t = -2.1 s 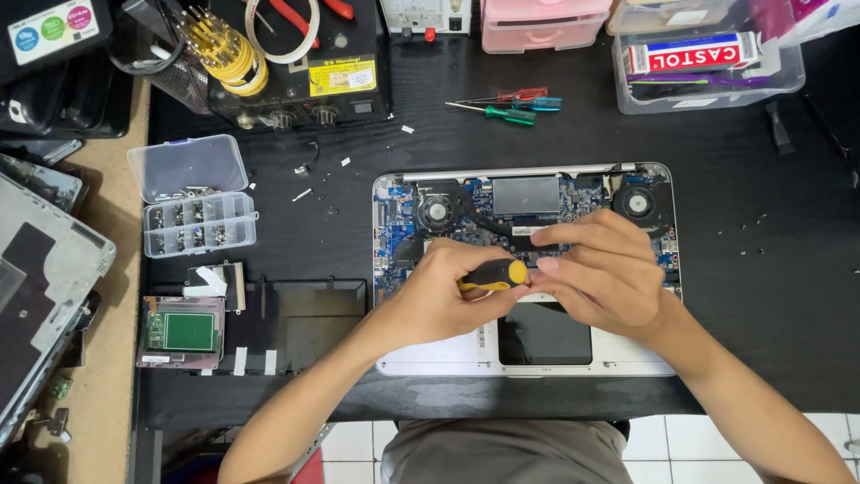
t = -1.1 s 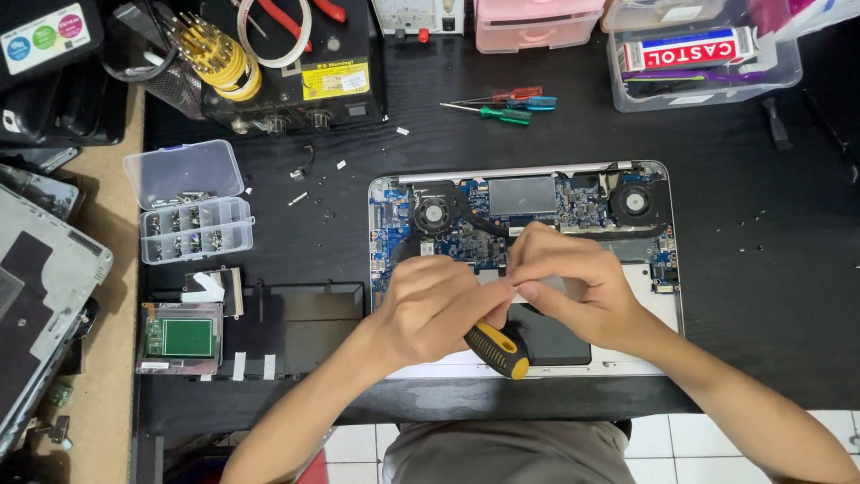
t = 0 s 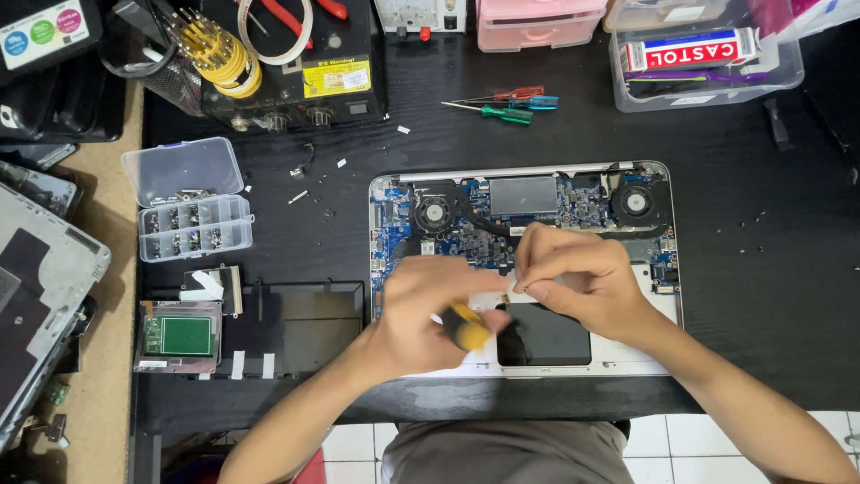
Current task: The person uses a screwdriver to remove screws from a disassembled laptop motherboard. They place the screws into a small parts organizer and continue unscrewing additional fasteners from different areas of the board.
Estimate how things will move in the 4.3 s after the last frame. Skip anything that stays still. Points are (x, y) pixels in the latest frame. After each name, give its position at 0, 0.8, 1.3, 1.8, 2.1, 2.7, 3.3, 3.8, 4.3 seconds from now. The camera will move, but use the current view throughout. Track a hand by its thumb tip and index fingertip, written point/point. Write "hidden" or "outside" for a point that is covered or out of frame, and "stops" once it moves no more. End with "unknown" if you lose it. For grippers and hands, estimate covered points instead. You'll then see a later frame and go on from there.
yellow and black screwdriver: (464, 325) (494, 289) (480, 313) (465, 227) (456, 247) (450, 250) (456, 264) stops
left hand: (496, 301)/(508, 284) (508, 270)/(528, 252) (509, 271)/(521, 265) (478, 250)/(498, 227) (481, 256)/(479, 218) (480, 258)/(465, 229) (491, 264)/(473, 246) (490, 261)/(472, 243) (483, 260)/(467, 243)
right hand: (522, 284)/(513, 291) (521, 262)/(512, 264) (515, 264)/(506, 266) (525, 253)/(519, 259) (528, 252)/(522, 253) stops

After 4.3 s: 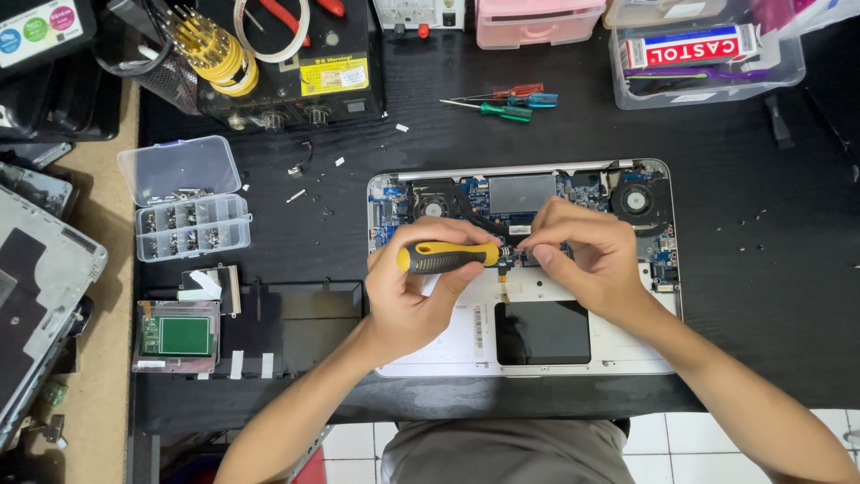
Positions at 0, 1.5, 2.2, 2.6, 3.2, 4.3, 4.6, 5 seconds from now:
yellow and black screwdriver: (453, 257) (491, 202) (506, 219) (510, 224) (510, 233) (509, 252) stops
left hand: (484, 258)/(469, 240) (516, 238)/(499, 206) (523, 250)/(510, 220) (525, 256)/(517, 224) (518, 263)/(515, 229) (517, 276)/(530, 247) stops
right hand: (531, 245)/(520, 249) (571, 221)/(569, 223) (568, 224)/(568, 227) (564, 232)/(562, 232) (527, 265)/(529, 265) stops

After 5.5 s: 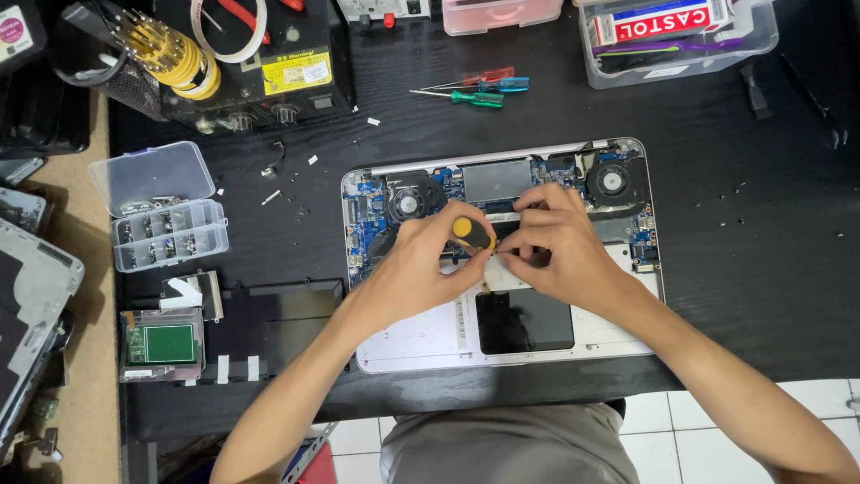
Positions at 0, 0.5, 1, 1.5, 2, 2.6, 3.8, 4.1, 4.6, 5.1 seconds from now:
yellow and black screwdriver: (472, 233) (479, 238) (486, 237) (481, 242) (492, 241) stops
left hand: (488, 259)/(495, 229) (491, 263)/(499, 232) (495, 261)/(503, 233) (487, 259)/(500, 246) (508, 256)/(516, 223) (489, 253)/(497, 249) (512, 261)/(500, 241) (506, 258)/(515, 240) (503, 259)/(510, 239) (511, 256)/(498, 247)
right hand: (507, 255)/(506, 257) (507, 254)/(506, 256) (530, 232)/(518, 219) (498, 221)/(475, 240) (488, 243)/(477, 235) (504, 229)/(467, 231) (488, 252)/(498, 233) (514, 226)/(479, 233) (505, 227)/(474, 229) (501, 235)/(483, 233)

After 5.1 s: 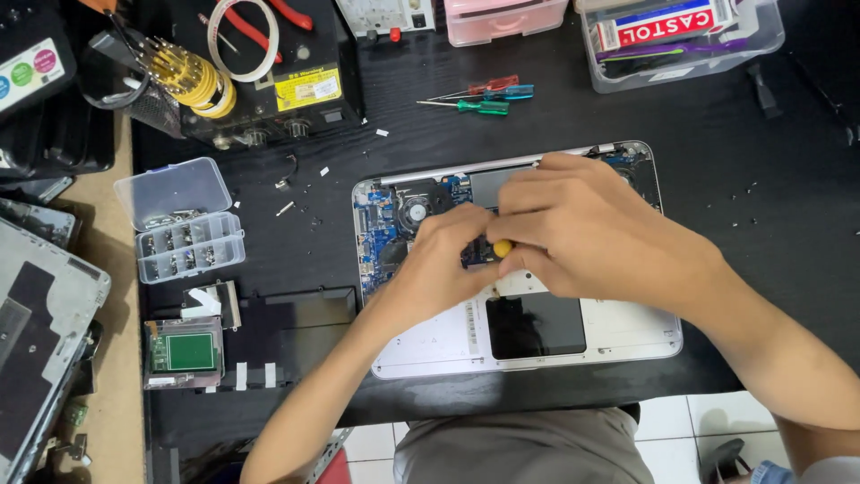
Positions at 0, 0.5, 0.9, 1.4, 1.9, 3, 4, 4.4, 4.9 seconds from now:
yellow and black screwdriver: (501, 249) (517, 241) (505, 248) (504, 245) (516, 246) hidden (503, 231) (508, 239) (503, 256)
left hand: (518, 261)/(505, 252) (515, 261)/(522, 238) (517, 258)/(508, 242) (522, 256)/(516, 235) (514, 263)/(508, 249) (507, 258)/(513, 257) (487, 256)/(496, 257) (518, 256)/(505, 246) (504, 261)/(505, 258)
right hand: (507, 241)/(489, 239) (498, 254)/(496, 236) (515, 242)/(490, 245) (506, 238)/(471, 240) (509, 253)/(490, 236) (528, 234)/(486, 248) (490, 235)/(519, 239) (516, 234)/(520, 242) (556, 248)/(484, 245)

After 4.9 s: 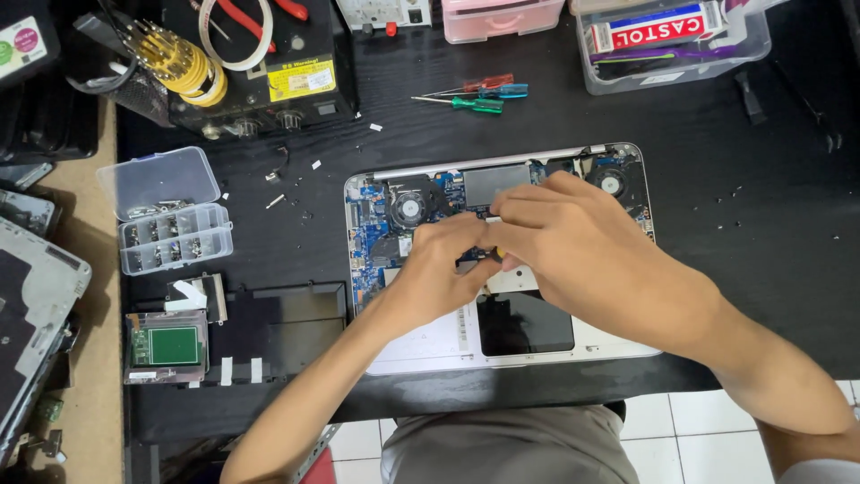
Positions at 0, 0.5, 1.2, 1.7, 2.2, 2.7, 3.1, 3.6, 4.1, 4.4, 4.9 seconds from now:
yellow and black screwdriver: (499, 251) (495, 246) (442, 200) (465, 215) (479, 226) (492, 222) (492, 228) (484, 224) (483, 222) (452, 210) (503, 303)
left hand: (499, 256)/(500, 253) (493, 258)/(504, 247) (477, 219)/(470, 209) (488, 229)/(477, 226) (496, 239)/(484, 229) (498, 245)/(476, 236) (498, 249)/(478, 239) (489, 246)/(469, 238) (488, 243)/(472, 233) (447, 226)/(459, 227) (465, 290)/(502, 246)
right hand: (551, 244)/(480, 239) (518, 239)/(509, 245) (509, 279)/(508, 259) (507, 280)/(515, 264) (511, 271)/(514, 263) (509, 272)/(510, 263) (509, 267)/(512, 261) (502, 249)/(511, 247) (506, 252)/(513, 246) (557, 196)/(561, 194) (560, 193)/(565, 192)

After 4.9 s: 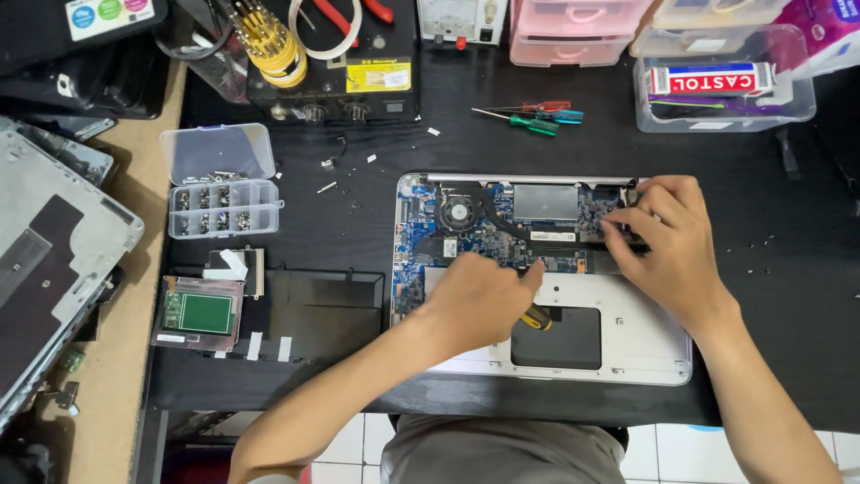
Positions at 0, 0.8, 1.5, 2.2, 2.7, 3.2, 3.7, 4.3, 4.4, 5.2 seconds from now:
yellow and black screwdriver: (533, 316) (542, 319) (551, 319) (509, 270) (356, 210) (367, 216) (334, 203) (316, 214) (326, 214) (333, 231)
left hand: (498, 298)/(539, 261) (502, 293)/(536, 268) (511, 288)/(539, 268) (471, 264)/(507, 240) (352, 220)/(356, 196) (346, 218)/(352, 207) (329, 204)/(332, 193) (317, 212)/(307, 182) (319, 223)/(314, 186) (343, 243)/(336, 228)
right hand: (605, 218)/(610, 217) (601, 220)/(606, 219) (600, 224)/(604, 220) (605, 224)/(607, 222) (544, 239)/(539, 234) (372, 228)/(366, 227) (347, 192)/(340, 194) (360, 218)/(351, 224) (378, 266)/(366, 271) (572, 225)/(566, 224)

